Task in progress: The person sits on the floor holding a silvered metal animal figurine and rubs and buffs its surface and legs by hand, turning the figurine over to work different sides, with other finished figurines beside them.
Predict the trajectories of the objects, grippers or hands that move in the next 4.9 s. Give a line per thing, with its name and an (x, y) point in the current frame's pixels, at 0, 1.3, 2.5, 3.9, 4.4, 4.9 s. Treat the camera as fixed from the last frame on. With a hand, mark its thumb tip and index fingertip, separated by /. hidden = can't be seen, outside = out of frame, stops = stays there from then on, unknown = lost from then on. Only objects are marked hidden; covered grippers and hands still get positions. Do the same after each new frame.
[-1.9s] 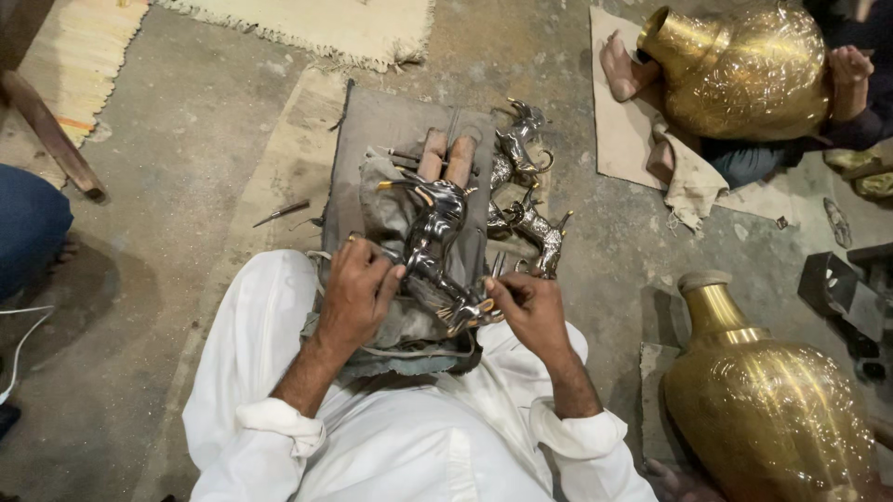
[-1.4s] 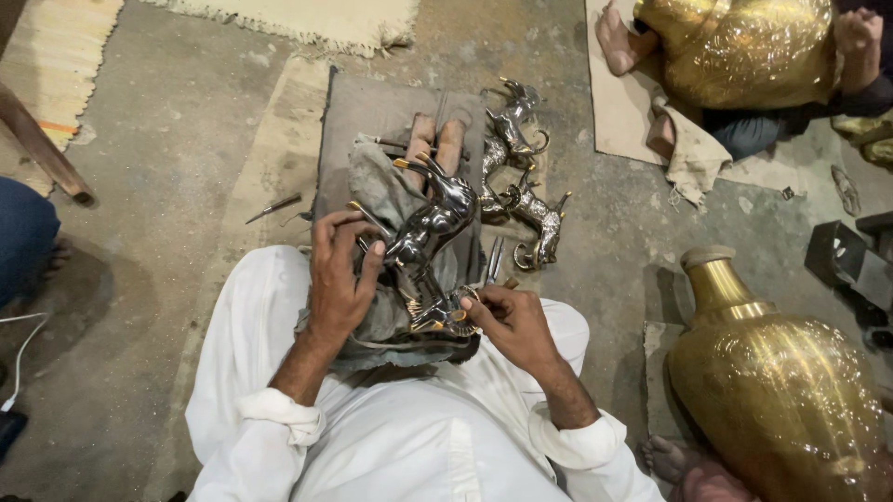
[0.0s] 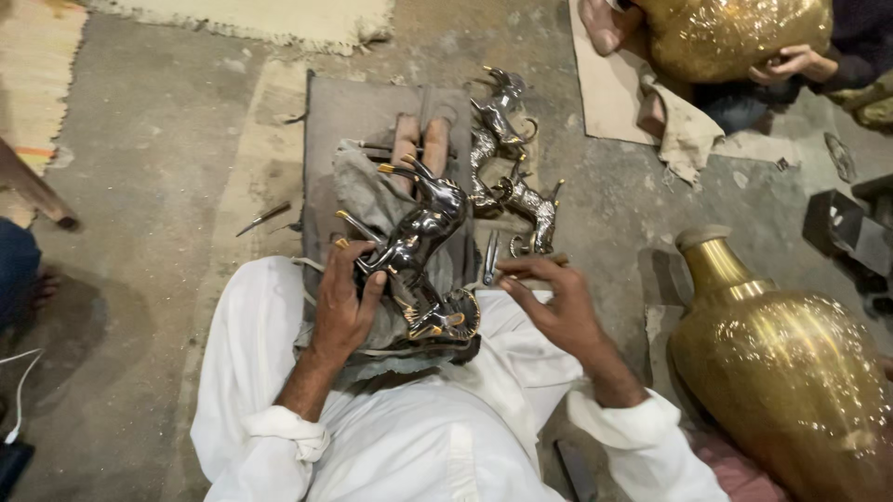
small hand scraping tool: (533, 262) (442, 231) (453, 232) (448, 228) (449, 229) (470, 268)
left hand: (384, 270)/(369, 244) (387, 269)/(374, 243) (387, 269)/(374, 244) (389, 269)/(376, 246) (391, 269)/(376, 243) (414, 286)/(378, 279)
right hand: (503, 285)/(499, 264) (416, 247)/(415, 237) (430, 260)/(427, 254) (423, 254)/(420, 243) (430, 259)/(427, 249) (456, 267)/(455, 258)

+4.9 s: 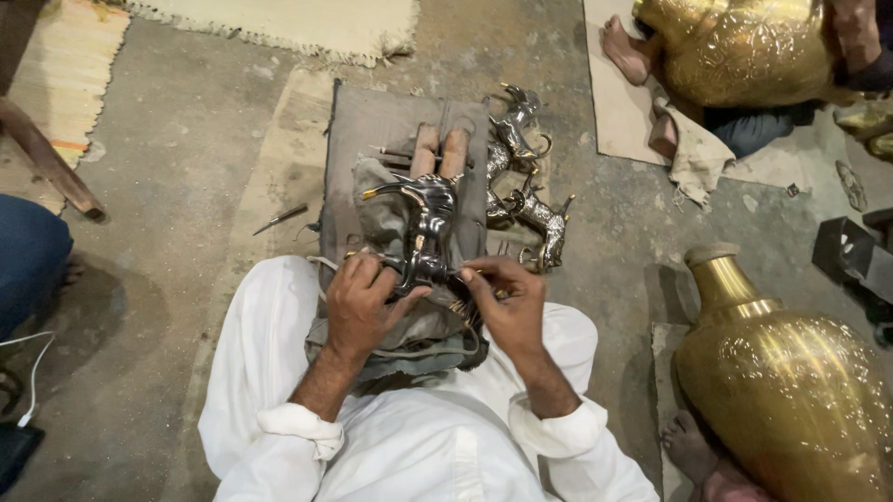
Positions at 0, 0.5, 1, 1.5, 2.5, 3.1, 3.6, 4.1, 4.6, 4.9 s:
small hand scraping tool: (481, 275) (473, 276) (471, 281) (467, 286) (456, 247) (455, 244) (456, 241) (452, 241) (463, 234) (548, 252)
left hand: (426, 290)/(390, 282) (427, 291)/(391, 288) (427, 292)/(391, 288) (430, 291)/(394, 287) (402, 260)/(392, 262) (403, 261)/(394, 265) (400, 260)/(391, 265) stops
right hand: (468, 273)/(467, 264) (451, 267)/(454, 262) (449, 272)/(452, 265) (449, 288)/(451, 279) (432, 263)/(432, 252) (436, 270)/(432, 260) (444, 275)/(436, 265) (445, 274)/(437, 266) (449, 264)/(440, 255) (523, 254)/(518, 249)

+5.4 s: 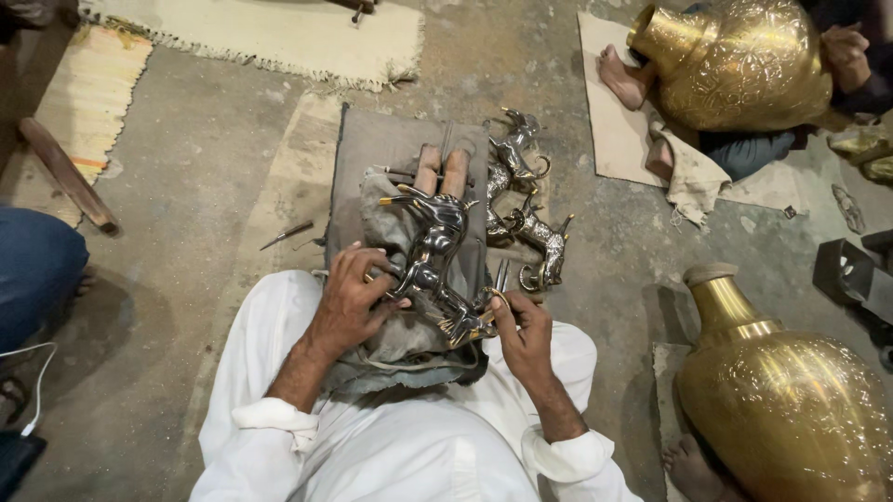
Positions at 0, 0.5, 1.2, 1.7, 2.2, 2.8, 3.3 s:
small hand scraping tool: (513, 300) (490, 336) (492, 232) (491, 232) (491, 233) (495, 225) (495, 215)
left hand: (408, 305)/(389, 287) (402, 285)/(391, 258) (438, 293)/(426, 234) stops
right hand: (496, 301)/(490, 309) (465, 340)/(464, 338) (471, 228)/(475, 220) (470, 225)/(474, 219) (470, 229)/(473, 223) (469, 234)/(472, 225) (475, 237)/(475, 228)

